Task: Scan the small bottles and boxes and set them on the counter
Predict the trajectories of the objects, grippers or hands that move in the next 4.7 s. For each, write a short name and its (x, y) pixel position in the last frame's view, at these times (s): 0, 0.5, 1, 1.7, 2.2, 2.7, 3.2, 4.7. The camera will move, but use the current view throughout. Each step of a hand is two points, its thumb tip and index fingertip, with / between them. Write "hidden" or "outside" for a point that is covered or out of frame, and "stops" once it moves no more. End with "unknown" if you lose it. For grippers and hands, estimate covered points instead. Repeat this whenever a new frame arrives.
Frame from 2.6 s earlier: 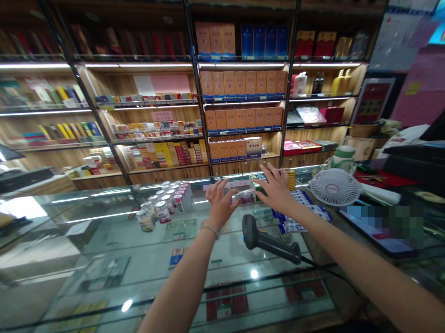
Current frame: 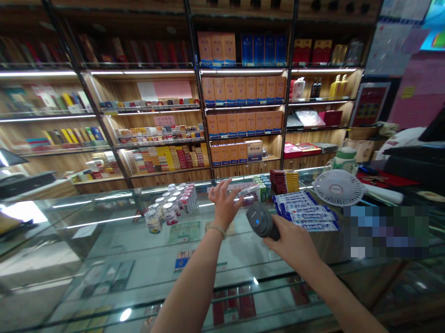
black handheld barcode scanner: (267, 225) (259, 228) (259, 232) (269, 243) stops
small pink and white bottle: (248, 193) (248, 193) (247, 192) (243, 189) (244, 190) (248, 190) (238, 185) (183, 225)
left hand: (242, 196)/(240, 192) (241, 195)/(239, 192) (241, 195)/(239, 191) (238, 195)/(236, 190) (239, 196)/(238, 193) (242, 199)/(242, 194) (233, 196)/(233, 192) (182, 238)/(182, 234)
right hand: (269, 236)/(267, 225) (258, 235)/(262, 224) (255, 245)/(258, 228) (252, 192)/(248, 181) (253, 186)/(250, 183) (251, 188)/(250, 186) (240, 182)/(241, 180) (186, 220)/(188, 218)

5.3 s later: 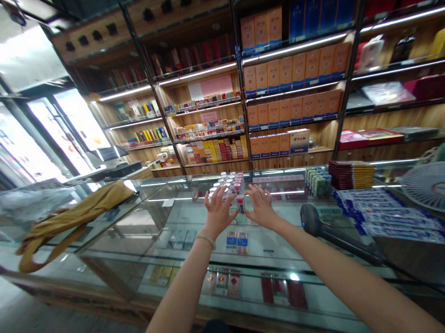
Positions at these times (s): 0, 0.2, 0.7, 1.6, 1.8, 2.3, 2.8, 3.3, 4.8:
small pink and white bottle: (241, 203) (241, 203) (238, 196) (236, 192) stops
left hand: (237, 210)/(235, 196) (238, 210)/(236, 197) (233, 203)/(234, 194) (231, 198)/(234, 189) (232, 199)/(234, 189) (234, 199)/(234, 188) (235, 200)/(234, 184) (231, 192)/(230, 178) (296, 173)/(294, 160)
right hand: (247, 209)/(245, 195) (247, 209)/(244, 197) (245, 205)/(241, 192) (242, 200)/(239, 188) (243, 199)/(239, 188) (243, 199)/(239, 187) (244, 199)/(241, 185) (240, 195)/(238, 179) (319, 172)/(319, 156)

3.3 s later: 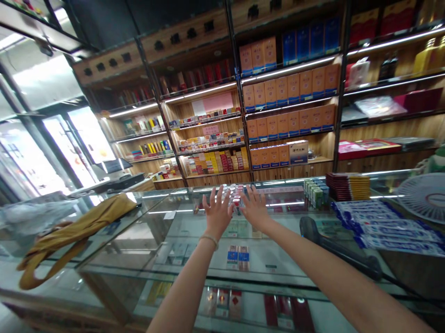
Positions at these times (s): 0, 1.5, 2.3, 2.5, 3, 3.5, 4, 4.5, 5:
small green box: hidden (316, 194) (316, 194) (316, 194) (317, 195) (318, 193) (315, 189) (311, 186) (304, 194)
left hand: (232, 204)/(231, 191) (294, 185)/(292, 173) (306, 189)/(309, 177) (310, 193)/(313, 182) (312, 197)/(315, 186) (315, 197)/(320, 189) (312, 196)/(311, 190) (304, 189)/(303, 184) (296, 197)/(296, 192)
right hand: (242, 207)/(239, 191) (317, 184)/(316, 169) (325, 191)/(320, 175) (327, 192)/(321, 178) (327, 194)/(321, 185) (325, 191)/(325, 190) (322, 186)/(323, 186) (324, 185)/(324, 182) (316, 197)/(315, 191)

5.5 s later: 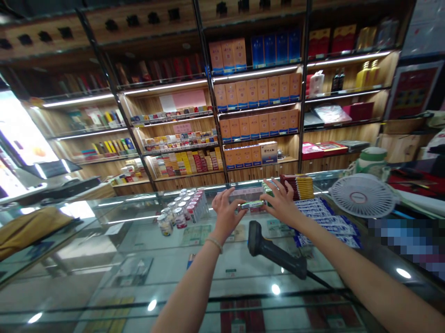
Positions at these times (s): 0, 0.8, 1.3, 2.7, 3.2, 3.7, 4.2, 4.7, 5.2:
black handheld barcode scanner: (273, 252) (273, 252) (264, 241) (265, 235) (264, 239) (266, 242) (271, 247) stops
right hand: (263, 205)/(262, 200) (260, 255)/(265, 231) (269, 251)/(266, 239) (271, 245)/(268, 233) (261, 250)/(266, 238) (258, 247)/(264, 235) (260, 212)/(260, 196) (257, 203)/(255, 193) (253, 198)/(253, 194)

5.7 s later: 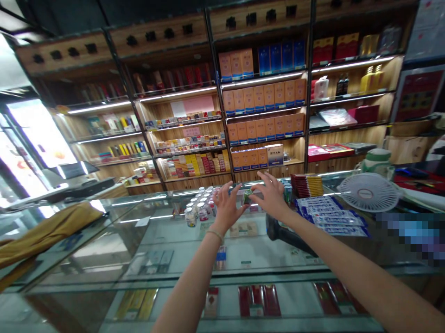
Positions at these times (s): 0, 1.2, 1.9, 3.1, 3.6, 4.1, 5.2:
small green box: (247, 198) (217, 200) (228, 189) (225, 196) (225, 194) (225, 193) hidden
left hand: (246, 205)/(240, 187) (218, 207)/(214, 192) (219, 190)/(225, 186) (221, 195)/(224, 192) (225, 194)/(225, 192) (225, 194)/(224, 191) (235, 181)/(234, 174)
right hand: (251, 194)/(252, 192) (218, 196)/(220, 195) (227, 186)/(230, 186) (228, 200)/(230, 198) (228, 199)/(229, 198) (228, 199)/(229, 197) (241, 189)/(241, 178)

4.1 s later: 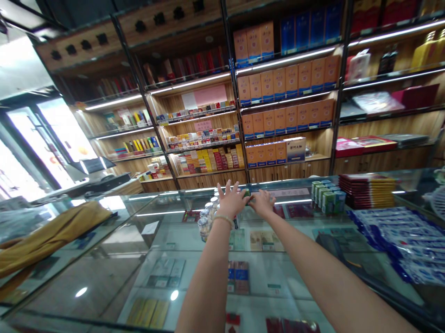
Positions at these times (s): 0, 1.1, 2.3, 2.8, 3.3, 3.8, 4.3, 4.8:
small green box: hidden hidden (331, 198) (331, 198) (331, 198) (332, 199) (329, 190) (319, 192)
left hand: (248, 197)/(246, 193) (266, 182)/(262, 172) (316, 189)/(317, 175) (319, 201)/(325, 186) (324, 198)/(330, 191) (327, 198)/(329, 192) (323, 197)/(322, 190) (309, 202)/(309, 195)
right hand: (250, 202)/(251, 200) (270, 192)/(269, 177) (335, 187)/(330, 174) (334, 197)/(330, 182) (338, 197)/(331, 188) (340, 194)/(335, 192) (340, 187)/(335, 185) (335, 192)/(331, 188)

